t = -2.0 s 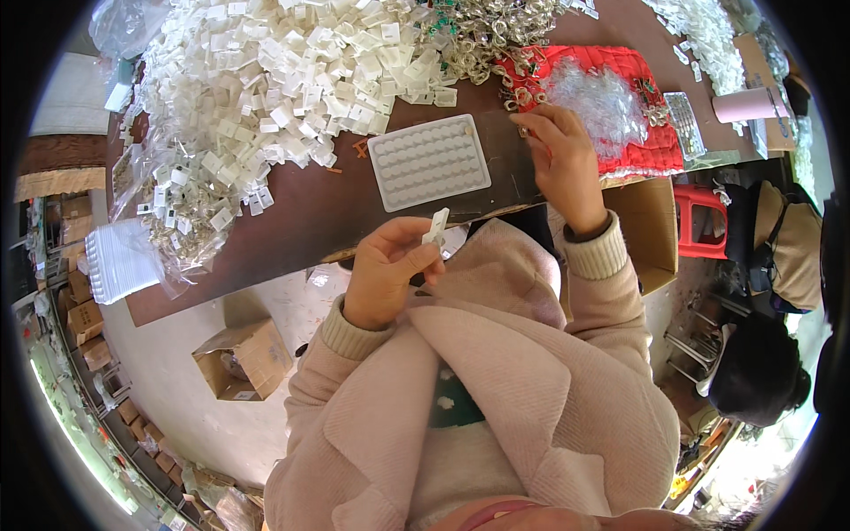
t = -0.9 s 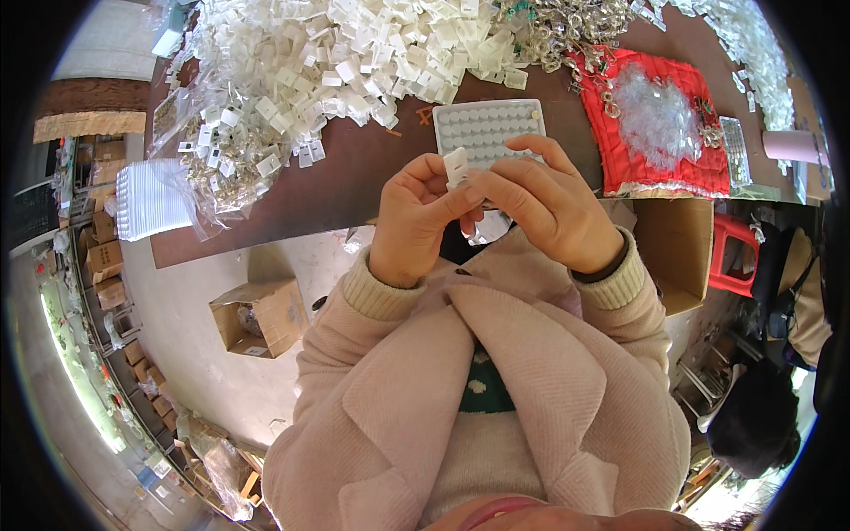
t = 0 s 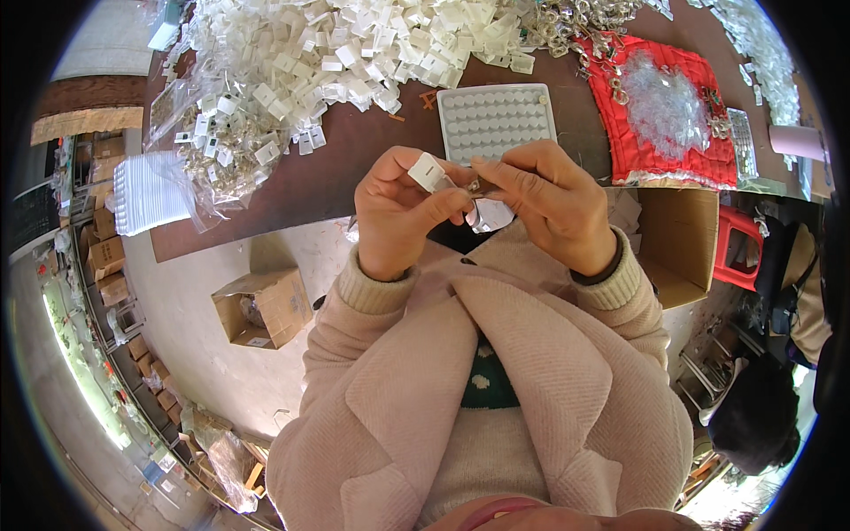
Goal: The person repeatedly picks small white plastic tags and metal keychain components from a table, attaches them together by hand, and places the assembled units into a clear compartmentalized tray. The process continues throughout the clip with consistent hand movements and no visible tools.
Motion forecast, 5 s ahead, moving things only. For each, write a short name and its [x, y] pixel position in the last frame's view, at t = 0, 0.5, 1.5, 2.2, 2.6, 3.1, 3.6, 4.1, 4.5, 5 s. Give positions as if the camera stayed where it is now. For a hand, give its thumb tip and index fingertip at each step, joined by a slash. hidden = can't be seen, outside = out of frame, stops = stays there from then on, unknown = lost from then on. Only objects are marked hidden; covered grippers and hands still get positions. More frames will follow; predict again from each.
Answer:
white hinged plastic case: [429, 173] [419, 173] [437, 161] [419, 155] [429, 155] [430, 146] [448, 142] [460, 137] [439, 141] [409, 154]
small metallic LED string bundle: [474, 186] [468, 171] [521, 186] [502, 181] [506, 181] [490, 186] [478, 189] [468, 200] [466, 196] [442, 208]
left hand: [462, 193]/[441, 166] [450, 176]/[428, 158] [454, 183]/[443, 152] [434, 185]/[408, 177] [440, 184]/[413, 173] [432, 177]/[418, 164] [438, 161]/[437, 147] [449, 170]/[452, 151] [423, 162]/[431, 148] [390, 173]/[400, 157]
right hand: [503, 199]/[482, 162] [494, 189]/[479, 160] [482, 178]/[477, 161] [463, 188]/[467, 163] [470, 185]/[477, 165] [465, 192]/[458, 171] [552, 103]/[547, 88] [483, 164]/[479, 148] [516, 156]/[512, 130] [540, 154]/[544, 146]

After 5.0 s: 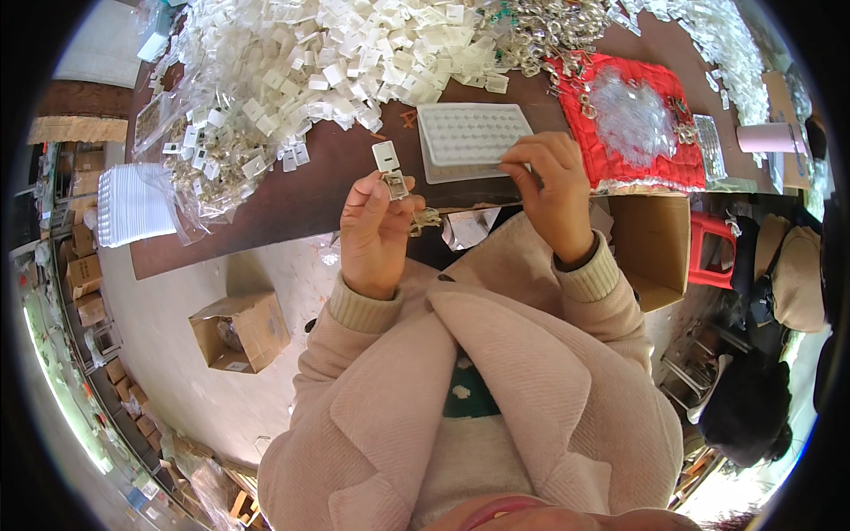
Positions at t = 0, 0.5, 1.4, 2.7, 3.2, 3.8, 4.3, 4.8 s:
white hinged plastic case: [390, 170] [420, 168] [455, 180] [456, 173] [442, 164] [445, 195] [437, 193] [466, 200]
small metallic LED string bundle: [424, 220] [446, 226] [469, 235] [465, 231] [451, 225] [453, 242] [455, 241] [468, 243]
empty white compartment tray: [477, 134] [642, 236] hidden hidden hidden hidden hidden hidden
left hand: [373, 189]/[382, 173] [399, 186]/[408, 171] [435, 195]/[443, 181] [442, 196]/[446, 188] [426, 189]/[432, 183] [416, 189]/[439, 179] [419, 193]/[442, 177] [448, 195]/[462, 186]
right hand: [514, 168]/[518, 160] [632, 258]/[641, 256] [519, 166]/[519, 153] [472, 189]/[469, 180] [473, 196]/[466, 170] [459, 212]/[452, 195] [458, 216]/[453, 198] [610, 160]/[612, 149]

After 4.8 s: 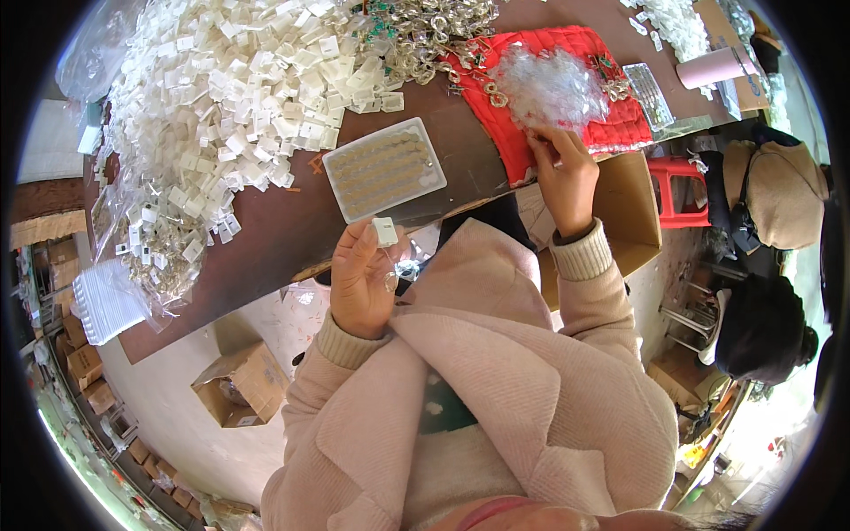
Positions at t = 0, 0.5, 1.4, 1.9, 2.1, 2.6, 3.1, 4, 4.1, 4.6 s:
white hinged plastic case: [385, 232] [398, 230] [373, 233] [375, 237] [372, 236] [352, 224] [364, 222] [351, 239] [350, 239] [339, 250]
small metallic LED string bundle: [397, 273] [411, 269] [384, 271] [381, 271] [380, 269] [374, 258] hidden hidden hidden hidden
white hinged plastic case: [390, 101] [390, 101] [390, 101] [390, 101] [390, 101] [390, 104] [382, 208] [351, 219] [354, 217] [343, 228]
small metallic LED string bundle: hidden hidden hidden hidden hidden hidden hidden [480, 151] [458, 201] [420, 226]
left hand: [365, 233]/[379, 219] [374, 234]/[384, 212] [372, 246]/[365, 227] [365, 245]/[358, 226] [363, 243]/[356, 223] [335, 225]/[346, 205] [380, 211]/[383, 192] [362, 228]/[364, 196] [362, 227]/[360, 197] [364, 238]/[352, 205]
right hand: [536, 143]/[535, 131] [499, 164]/[487, 155] [401, 249]/[380, 231] [401, 238]/[392, 231] [393, 229]/[386, 224] [408, 112]/[396, 109] [409, 200]/[403, 190] [448, 154]/[443, 144] [417, 193]/[411, 183] [386, 225]/[376, 216]

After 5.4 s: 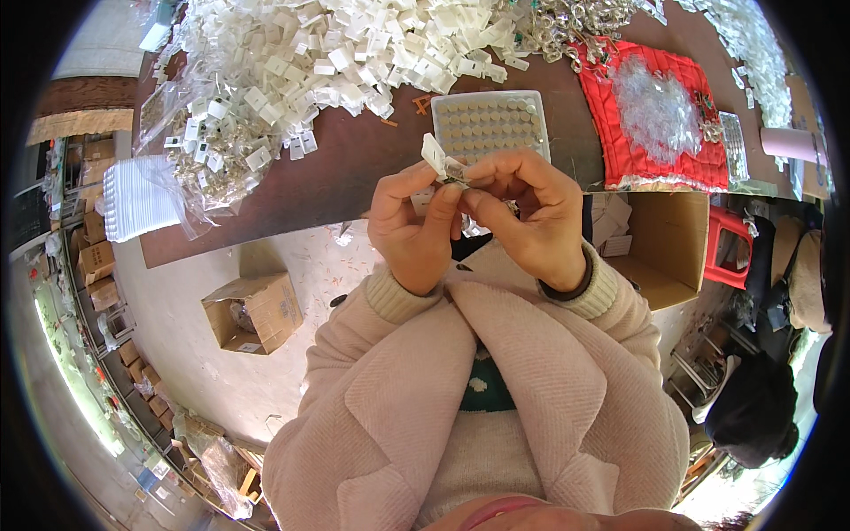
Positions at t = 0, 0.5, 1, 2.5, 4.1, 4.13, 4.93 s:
white hinged plastic case: [441, 161] [435, 158] [441, 157] [453, 159] [467, 163] stops
small metallic LED string bundle: [471, 223] [463, 222] [461, 222] [467, 224] [478, 227] [477, 227] [479, 239]
left hand: [451, 193]/[429, 172] [435, 190]/[424, 174] [433, 180]/[431, 163] [439, 180]/[442, 163] [455, 182]/[459, 168] [453, 181]/[459, 168] [454, 188]/[460, 179]
right hand: [471, 198]/[471, 172] [468, 197]/[467, 175] [548, 142]/[550, 125] [535, 163]/[533, 150] [532, 164]/[525, 141] [532, 163]/[523, 142] [495, 200]/[485, 178]

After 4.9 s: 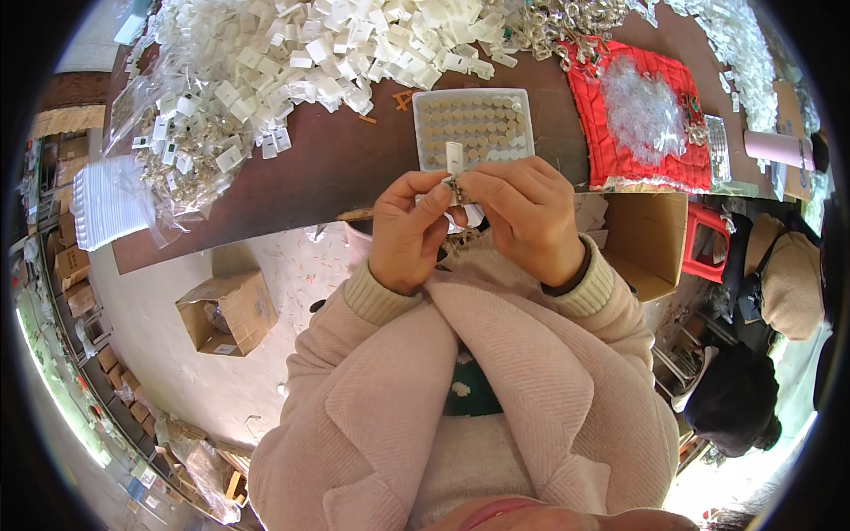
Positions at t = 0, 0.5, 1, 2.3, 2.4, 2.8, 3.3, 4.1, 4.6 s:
white hinged plastic case: [454, 167] [464, 180] [448, 188] [453, 190] [454, 191] [467, 197] [464, 199] [424, 192] [433, 209]
small metallic LED string bundle: [462, 242] [459, 252] [458, 248] [463, 241] [460, 247] [471, 248] [468, 243] [445, 247] [451, 245]
left hand: [436, 189]/[442, 179] [439, 195]/[451, 182] [428, 179]/[446, 168] [434, 181]/[450, 179] [435, 181]/[450, 179] [449, 190]/[461, 180] [448, 194]/[449, 181] [421, 184]/[432, 171] [434, 185]/[443, 176]
right hand: [479, 202]/[471, 180] [469, 175]/[467, 159] [464, 206]/[459, 191] [618, 152]/[620, 146] [618, 154]/[619, 148] [588, 164]/[591, 157] [482, 216]/[485, 195] [597, 75]/[603, 60] [611, 74]/[613, 65]

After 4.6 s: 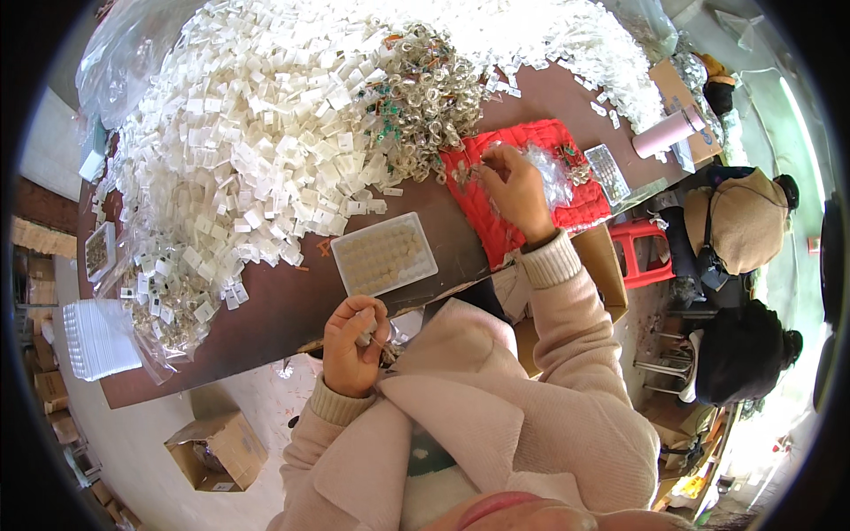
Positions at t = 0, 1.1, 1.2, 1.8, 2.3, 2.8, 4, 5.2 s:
white hinged plastic case: [368, 328] [358, 318] [352, 319] [343, 326] hidden hidden hidden hidden
small metallic LED string bundle: [466, 173] [386, 300] [390, 313] [373, 305] [406, 297] [420, 288] [415, 315] [397, 312]
white hinged plastic case: hidden hidden hidden hidden [292, 251] [317, 274] [340, 307] [331, 303]
left hand: [363, 309]/[368, 300] [381, 310]/[381, 296] [376, 310]/[376, 296] [362, 308]/[361, 296] [296, 266]/[286, 256] [315, 303]/[314, 296] [359, 329]/[336, 316] [343, 323]/[326, 318]
right hand: [484, 165]/[484, 156] [396, 308]/[384, 290] [395, 309]/[379, 290] [393, 312]/[380, 297] [396, 297]/[389, 290] [386, 291]/[381, 279] [375, 318]/[366, 307] [366, 317]/[366, 304]

